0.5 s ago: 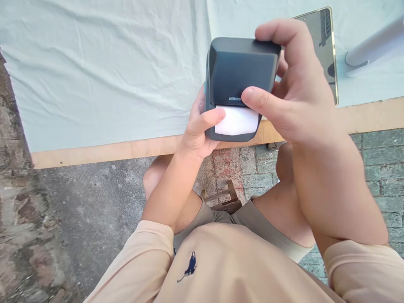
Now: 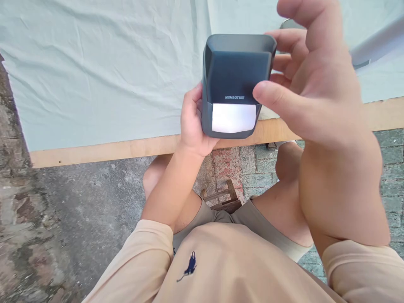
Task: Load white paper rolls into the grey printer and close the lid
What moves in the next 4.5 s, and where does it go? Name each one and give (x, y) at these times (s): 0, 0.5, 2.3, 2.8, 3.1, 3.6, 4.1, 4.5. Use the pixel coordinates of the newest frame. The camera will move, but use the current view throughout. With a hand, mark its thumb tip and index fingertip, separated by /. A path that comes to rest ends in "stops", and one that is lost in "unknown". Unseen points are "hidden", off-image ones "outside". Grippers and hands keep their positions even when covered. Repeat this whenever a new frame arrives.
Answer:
grey label printer: (236, 86) (246, 88) (243, 80) (240, 79) (241, 80) (238, 88) (241, 84) (241, 90)
thin white paper roll with wide black core: (234, 117) (246, 94) hidden hidden hidden hidden hidden hidden
thick white paper roll with narrow core: (377, 45) (377, 45) (377, 45) (317, 63) (286, 72) (244, 84) (239, 100) (239, 115)
left hand: (201, 78)/(225, 82) (215, 87)/(234, 80) (202, 72)/(235, 74) (199, 74)/(231, 67) (207, 82)/(232, 75) (218, 83)/(230, 82) (225, 101)/(228, 82) (220, 99)/(231, 80)

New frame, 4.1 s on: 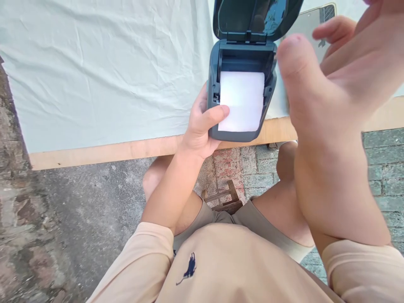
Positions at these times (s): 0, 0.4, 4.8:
grey label printer: (243, 82) (244, 89) (232, 83)
thick white paper roll with narrow core: (242, 99) (241, 114) hidden
left hand: (228, 100)/(229, 81) (222, 98)/(234, 79) (193, 90)/(220, 83)

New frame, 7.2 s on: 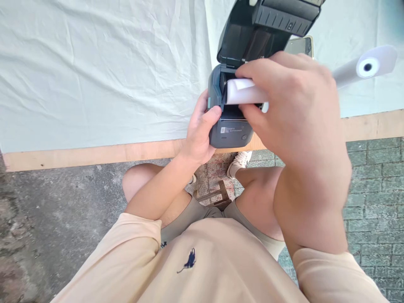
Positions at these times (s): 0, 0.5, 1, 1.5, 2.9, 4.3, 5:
grey label printer: (235, 98) (235, 98) (233, 97) (234, 97) (247, 104) stops
thin white paper roll with wide black core: (247, 91) (251, 91) (244, 92) (234, 101) (251, 117) (260, 104) (249, 113)
left hand: (217, 102)/(223, 89) (218, 102)/(225, 91) (217, 102)/(223, 92) (212, 97)/(224, 89) (241, 136)/(235, 99) stops
right hand: (253, 94)/(243, 84) (255, 91)/(243, 88) (248, 97)/(241, 91) (245, 91)/(240, 98) (250, 130)/(240, 109) (271, 115)/(259, 99) (263, 120)/(266, 123)

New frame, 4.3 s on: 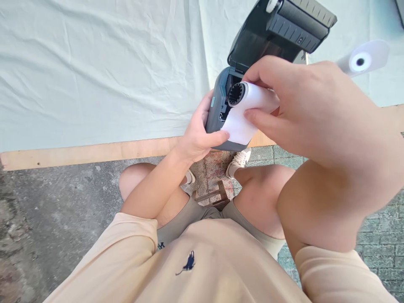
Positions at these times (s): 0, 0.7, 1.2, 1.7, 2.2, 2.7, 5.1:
grey label printer: (235, 99) (238, 99) (233, 93) (239, 109) (223, 103) (219, 96) (228, 90)
thin white paper roll with wide black core: (252, 99) (242, 108) (231, 100) (231, 137) (219, 128) (215, 123) (259, 63)
left hand: (232, 131)/(227, 93) (232, 133)/(228, 93) (223, 121)/(222, 94) (218, 134)/(223, 103) (189, 91)/(219, 93) (188, 92)/(211, 91) (198, 92)/(222, 97)
right hand: (263, 109)/(251, 94) (256, 115)/(260, 118) (247, 95)/(241, 104) (279, 34)/(255, 34) (219, 103)/(234, 52) (229, 104)/(245, 58) (348, 73)/(397, 7)

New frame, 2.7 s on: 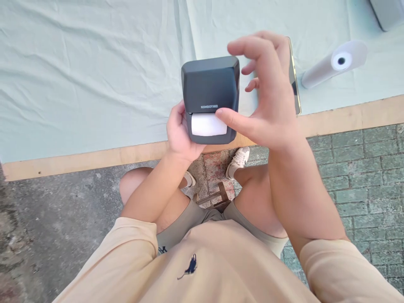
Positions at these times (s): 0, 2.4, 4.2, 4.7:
grey label printer: (211, 99) (219, 93) stops
thin white paper roll with wide black core: (209, 125) (245, 67) hidden hidden
thick white paper roll with narrow core: (328, 68) (328, 68) (235, 85) (223, 98)
left hand: (181, 97)/(203, 95) (191, 97)/(213, 100) (198, 98)/(212, 100) (198, 99)/(216, 99)
right hand: (218, 106)/(230, 64) (330, 72)/(368, 11) (229, 97)/(233, 76) (224, 99)/(218, 106)

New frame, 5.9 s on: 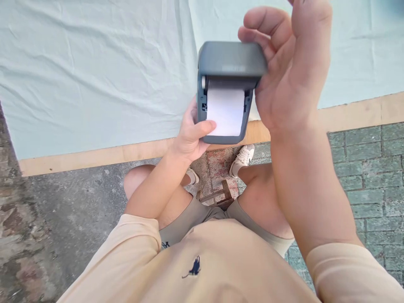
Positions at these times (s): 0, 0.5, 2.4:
grey label printer: (227, 93) (221, 98) (225, 96)
thick white paper roll with narrow core: (225, 109) (222, 122) (226, 99)
left hand: (217, 117)/(217, 97) (184, 91)/(217, 92) (191, 89)/(216, 92)

